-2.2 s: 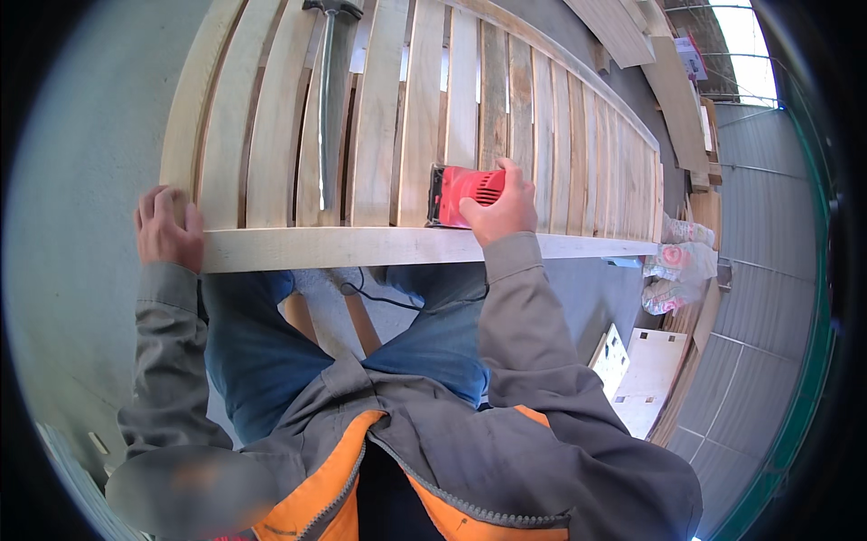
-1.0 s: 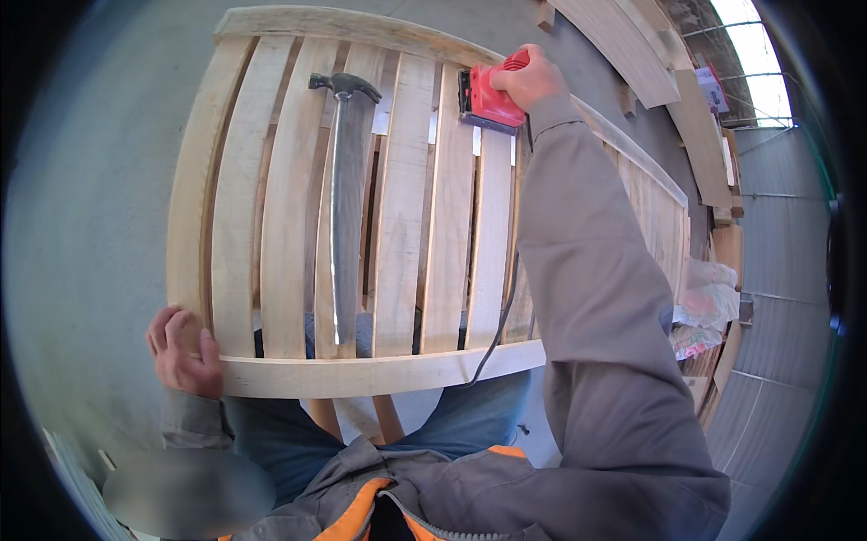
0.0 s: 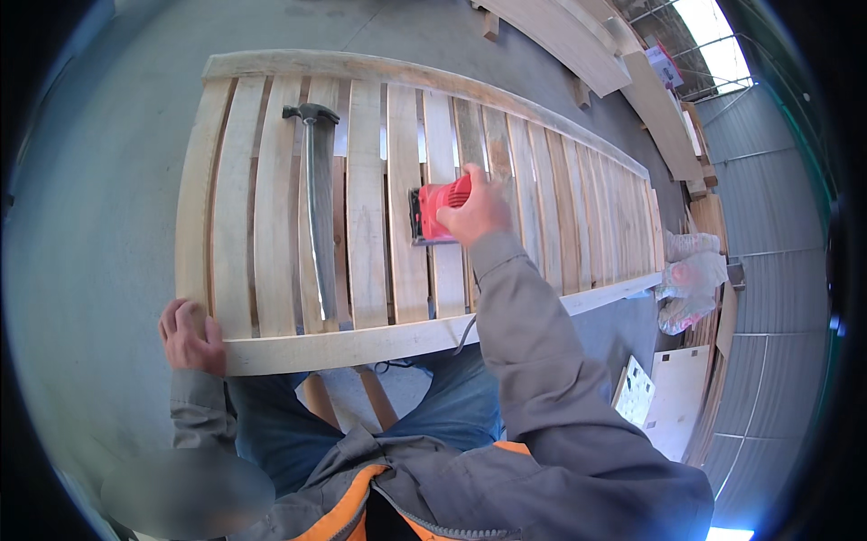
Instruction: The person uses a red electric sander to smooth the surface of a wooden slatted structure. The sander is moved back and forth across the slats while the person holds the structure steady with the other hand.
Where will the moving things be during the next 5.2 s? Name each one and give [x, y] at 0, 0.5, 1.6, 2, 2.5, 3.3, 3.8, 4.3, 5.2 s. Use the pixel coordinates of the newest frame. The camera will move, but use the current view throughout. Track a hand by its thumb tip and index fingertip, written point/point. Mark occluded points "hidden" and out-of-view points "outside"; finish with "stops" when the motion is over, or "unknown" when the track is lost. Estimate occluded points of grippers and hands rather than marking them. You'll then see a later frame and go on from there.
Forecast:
red electric sander: [440, 211] [436, 155] [440, 143] [431, 108] [444, 136] [449, 195] [443, 133] [441, 107] [441, 124]
right hand: [446, 205]/[469, 167] [441, 146]/[463, 116] [444, 134]/[465, 106] [432, 94]/[453, 70] [443, 121]/[465, 96] [453, 191]/[476, 155] [445, 123]/[467, 94] [441, 89]/[461, 69] [443, 111]/[463, 86]

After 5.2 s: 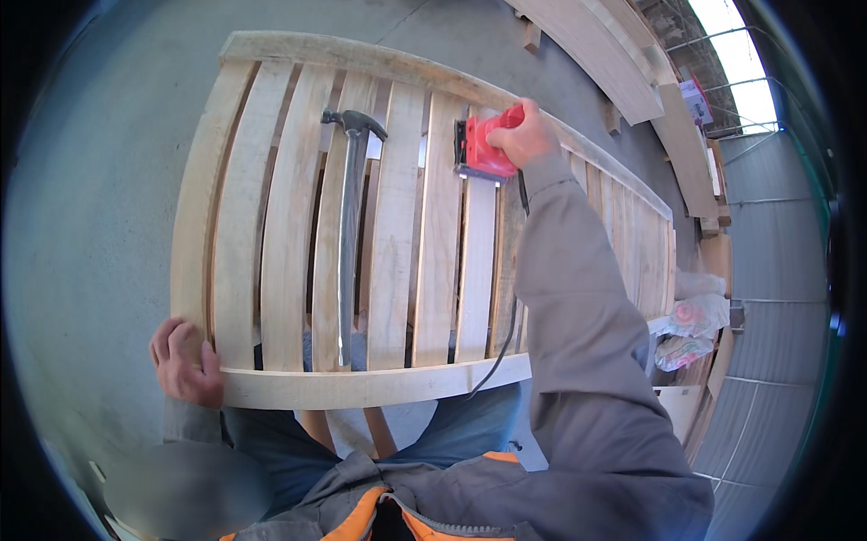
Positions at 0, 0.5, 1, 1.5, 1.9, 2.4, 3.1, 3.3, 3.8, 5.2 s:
red electric sander: [488, 146] [489, 124] [489, 125] [490, 124] [489, 130] [491, 154] [483, 230] [491, 226] [489, 189] [473, 169]
right hand: [493, 133]/[516, 106] [494, 108]/[515, 86] [497, 109]/[511, 90] [494, 109]/[511, 90] [497, 117]/[513, 96] [493, 141]/[515, 118] [493, 224]/[516, 184] [499, 220]/[521, 181] [495, 178]/[517, 148] [475, 152]/[501, 127]

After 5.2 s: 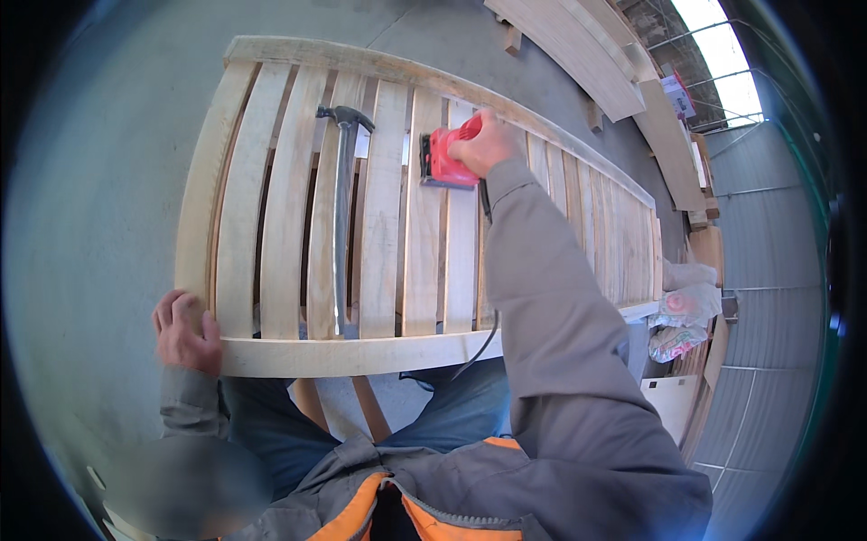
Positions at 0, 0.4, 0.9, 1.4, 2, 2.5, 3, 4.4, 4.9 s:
red electric sander: [451, 156] [446, 228] [456, 251] [457, 159] [450, 111] [447, 162] [452, 248] [465, 123] [441, 122]
right hand: [452, 140]/[476, 117] [450, 224]/[476, 189] [463, 249]/[487, 215] [460, 145]/[485, 123] [453, 97]/[473, 80] [447, 149]/[473, 128] [456, 246]/[484, 210] [467, 108]/[489, 90] [442, 106]/[464, 88]

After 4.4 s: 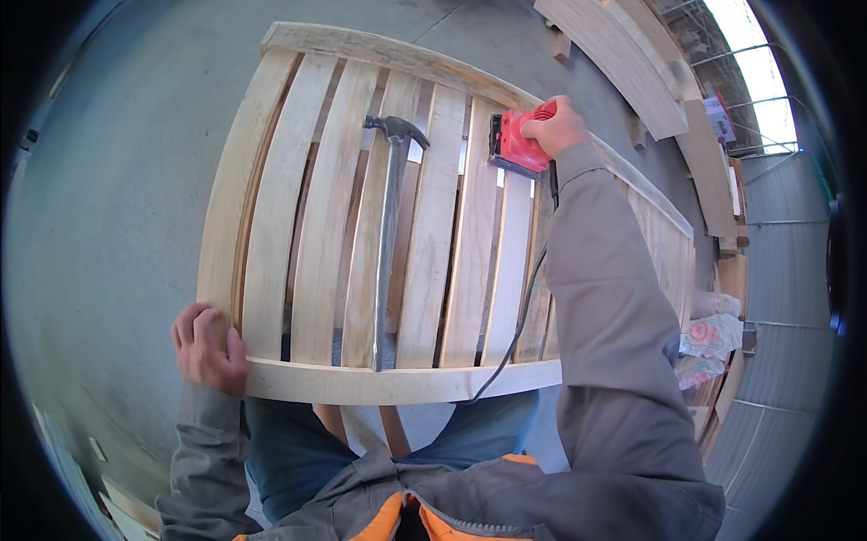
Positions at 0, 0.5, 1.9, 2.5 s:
red electric sander: [522, 141] [497, 139] [525, 281] [531, 182]
left hand: [225, 336]/[214, 313] [223, 330]/[212, 309] [225, 316]/[213, 298] [220, 324]/[209, 305]
right hand: [526, 126]/[549, 108] [501, 122]/[524, 104] [531, 278]/[562, 247] [539, 172]/[564, 148]

